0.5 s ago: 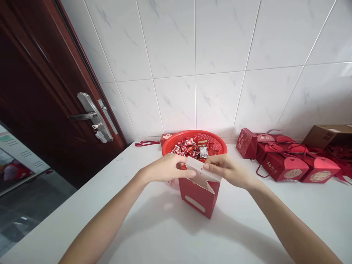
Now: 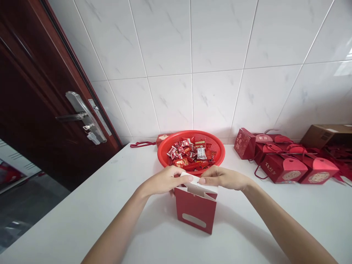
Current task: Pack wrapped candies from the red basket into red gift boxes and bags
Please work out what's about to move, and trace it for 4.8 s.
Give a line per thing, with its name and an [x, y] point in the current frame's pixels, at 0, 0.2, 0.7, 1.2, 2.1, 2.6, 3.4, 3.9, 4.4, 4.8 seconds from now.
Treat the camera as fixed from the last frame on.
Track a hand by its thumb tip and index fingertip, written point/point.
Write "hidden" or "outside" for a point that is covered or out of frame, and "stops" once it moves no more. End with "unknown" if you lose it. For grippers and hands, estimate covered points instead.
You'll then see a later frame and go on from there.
brown and white biscuit packet: hidden hidden hidden hidden hidden [194, 163] [196, 161] [202, 143] [207, 142] [207, 142]
puffy red snack packet: hidden hidden hidden [199, 147] [200, 143] [200, 142] [186, 145] stops
left hand: [196, 177]/[179, 183] [195, 176]/[186, 184] [183, 154]/[183, 161] [189, 175]/[192, 174] [200, 170]/[200, 173] [194, 159]/[193, 165] [197, 157]/[193, 163] [195, 147]/[194, 160] [185, 170]/[194, 173] [187, 172]/[196, 172]
right hand: [199, 182]/[216, 184] [204, 163]/[212, 173] [197, 170]/[193, 166] [200, 144]/[200, 147] [203, 139]/[203, 139] [203, 139]/[204, 138] [199, 140]/[200, 139] [202, 143]/[202, 139] [207, 140]/[206, 137] [206, 140]/[205, 138]

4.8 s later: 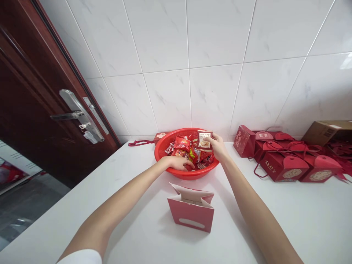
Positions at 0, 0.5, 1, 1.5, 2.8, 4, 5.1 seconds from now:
red gift bag with window: [191, 210] [191, 210] [191, 210] [191, 210] [191, 210] [187, 188] [188, 190]
brown and white biscuit packet: [205, 140] [203, 141] [203, 140] [204, 141] [234, 139] [200, 162] [198, 163]
flat red snack packet with gold print: hidden hidden hidden hidden [206, 140] [182, 167] [183, 169]
gold and red wrapped candy: hidden [180, 154] [180, 154] [183, 149] [175, 194] hidden hidden
left hand: [184, 171]/[194, 171] [179, 174]/[184, 175] [178, 164]/[179, 159] [181, 146]/[185, 139] [196, 193]/[204, 204] [184, 179]/[191, 169] [184, 175]/[191, 167]
right hand: [204, 139]/[203, 136] [203, 139]/[202, 136] [203, 139]/[202, 136] [202, 139]/[201, 136] [233, 134]/[226, 129] [197, 165]/[192, 161] [193, 168]/[198, 170]

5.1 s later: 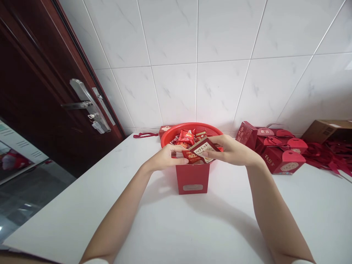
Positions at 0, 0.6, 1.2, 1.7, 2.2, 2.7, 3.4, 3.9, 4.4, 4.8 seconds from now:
brown and white biscuit packet: [205, 150] [210, 146] [206, 142] [199, 146] [190, 154] [187, 166] hidden hidden hidden hidden
left hand: [191, 161]/[197, 155] [187, 159]/[185, 159] [188, 159]/[189, 156] [183, 161]/[191, 165] [187, 165]/[196, 157] [184, 162]/[191, 164] [187, 161]/[190, 167] [188, 162]/[188, 167] [188, 158]/[187, 164] [189, 158]/[188, 165]
right hand: [201, 154]/[205, 156] [208, 148]/[203, 148] [204, 142]/[198, 142] [198, 146]/[193, 145] [191, 154]/[196, 155] [188, 167]/[185, 171] [182, 172]/[189, 179] [179, 193]/[195, 174] [183, 193]/[195, 174] [179, 190]/[192, 175]

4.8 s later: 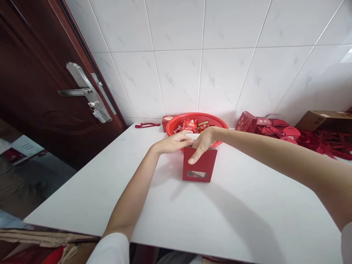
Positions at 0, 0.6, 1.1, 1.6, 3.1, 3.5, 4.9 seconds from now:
red gift bag with window: [199, 162] [199, 161] [215, 170] [223, 172] [218, 174] [221, 174] [218, 169]
brown and white biscuit packet: hidden hidden hidden [232, 153] [223, 146] [227, 148] [214, 182]
left hand: [198, 141]/[195, 150] [197, 139]/[201, 141] [217, 163]/[223, 142] [219, 168]/[226, 144] [208, 149]/[203, 157] [206, 152]/[207, 154] [207, 151]/[207, 154]
right hand: [191, 168]/[199, 157] [188, 139]/[198, 158] [222, 161]/[218, 165] [244, 148]/[234, 143] [226, 145]/[227, 146] [230, 150]/[241, 147] [211, 171]/[212, 162]

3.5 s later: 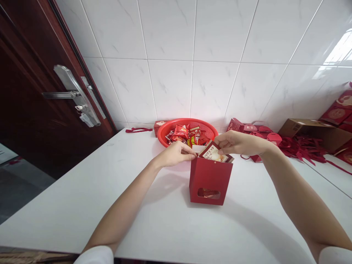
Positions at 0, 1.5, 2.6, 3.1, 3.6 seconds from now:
red gift bag with window: [210, 179] [207, 174] [211, 165] stops
brown and white biscuit packet: [215, 153] [203, 187] [209, 178] stops
left hand: [196, 158]/[197, 160] [196, 156]/[197, 159] [201, 159]/[206, 149] [199, 154]/[204, 141] [201, 154]/[204, 154]
right hand: [217, 156]/[227, 152] [201, 176]/[202, 167] [223, 144]/[218, 138] [218, 149]/[213, 152] [219, 153]/[215, 155]

